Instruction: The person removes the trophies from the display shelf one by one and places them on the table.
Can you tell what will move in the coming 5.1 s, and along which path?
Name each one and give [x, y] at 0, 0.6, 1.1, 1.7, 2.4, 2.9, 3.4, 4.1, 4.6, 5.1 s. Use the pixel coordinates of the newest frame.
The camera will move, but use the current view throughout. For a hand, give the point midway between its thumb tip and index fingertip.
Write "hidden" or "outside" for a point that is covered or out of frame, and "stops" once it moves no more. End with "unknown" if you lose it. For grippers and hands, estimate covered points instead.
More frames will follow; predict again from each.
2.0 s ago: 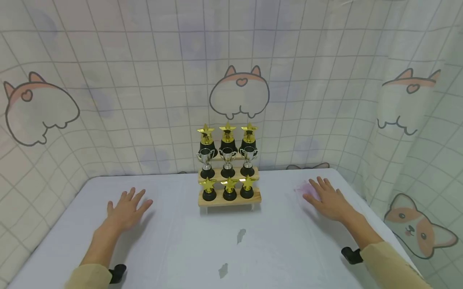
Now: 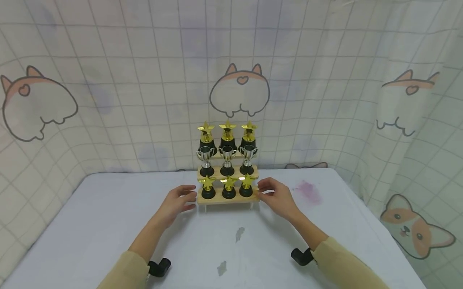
gold star trophy with black base: [246, 186] [246, 186] [245, 187] [246, 187] [248, 187] [252, 188] [250, 192] [240, 202] [233, 208] [226, 214]
right hand: [256, 188] [250, 186] [247, 187] [246, 188] [247, 187] [250, 188] [249, 193] [239, 203] [233, 207] [225, 213]

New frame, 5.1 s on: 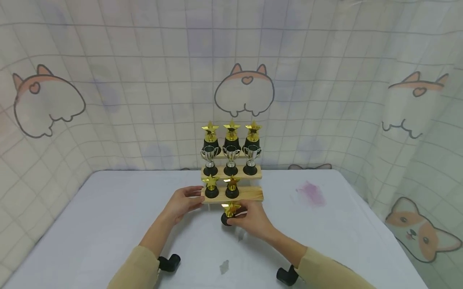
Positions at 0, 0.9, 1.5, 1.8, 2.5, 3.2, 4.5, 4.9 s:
gold star trophy with black base: [229, 214] [217, 220] [212, 219] stops
right hand: [228, 212] [217, 219] [212, 218] [212, 216] [219, 217] [232, 208] [235, 187] [234, 188]

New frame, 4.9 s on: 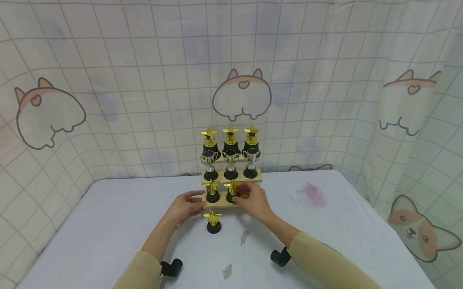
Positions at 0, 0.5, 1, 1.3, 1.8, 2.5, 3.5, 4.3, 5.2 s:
gold star trophy with black base: [232, 191] [232, 191] [232, 192] [233, 192] [234, 193] [237, 202] [236, 214] [234, 221] [234, 222]
right hand: [235, 191] [232, 194] [233, 193] [234, 194] [234, 195] [237, 205] [236, 217] [235, 222] [234, 222]

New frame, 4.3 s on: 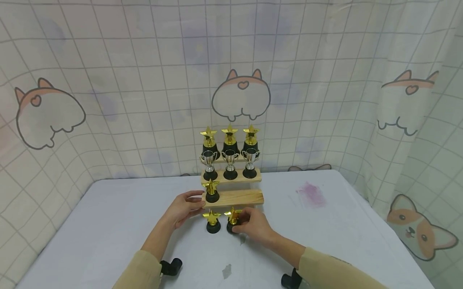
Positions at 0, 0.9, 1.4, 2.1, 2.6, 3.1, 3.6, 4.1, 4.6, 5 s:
right hand: [234, 222] [234, 222] [237, 220] [241, 205] [237, 198] [229, 196] [221, 194] [217, 192] [215, 192] [213, 192]

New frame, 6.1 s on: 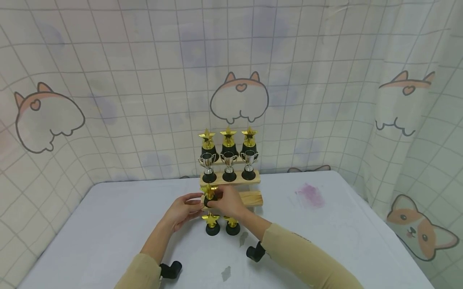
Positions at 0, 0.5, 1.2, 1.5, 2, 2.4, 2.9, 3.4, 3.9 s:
gold star trophy with black base: [210, 196] [211, 196] [217, 196] [222, 196] [233, 197] [240, 198] [249, 201] [252, 208] [254, 213]
right hand: [210, 196] [212, 195] [217, 195] [221, 194] [232, 195] [239, 197] [246, 200] [250, 207] [252, 214]

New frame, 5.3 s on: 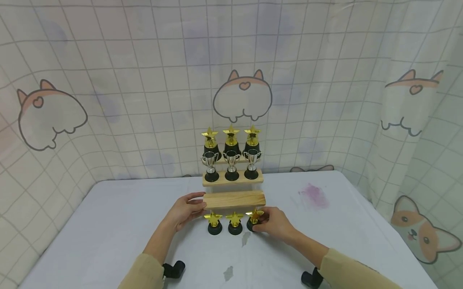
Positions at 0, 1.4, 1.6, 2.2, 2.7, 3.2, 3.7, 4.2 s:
right hand: [252, 219] [265, 195] [263, 189] [257, 176] [254, 168] [253, 167] stops

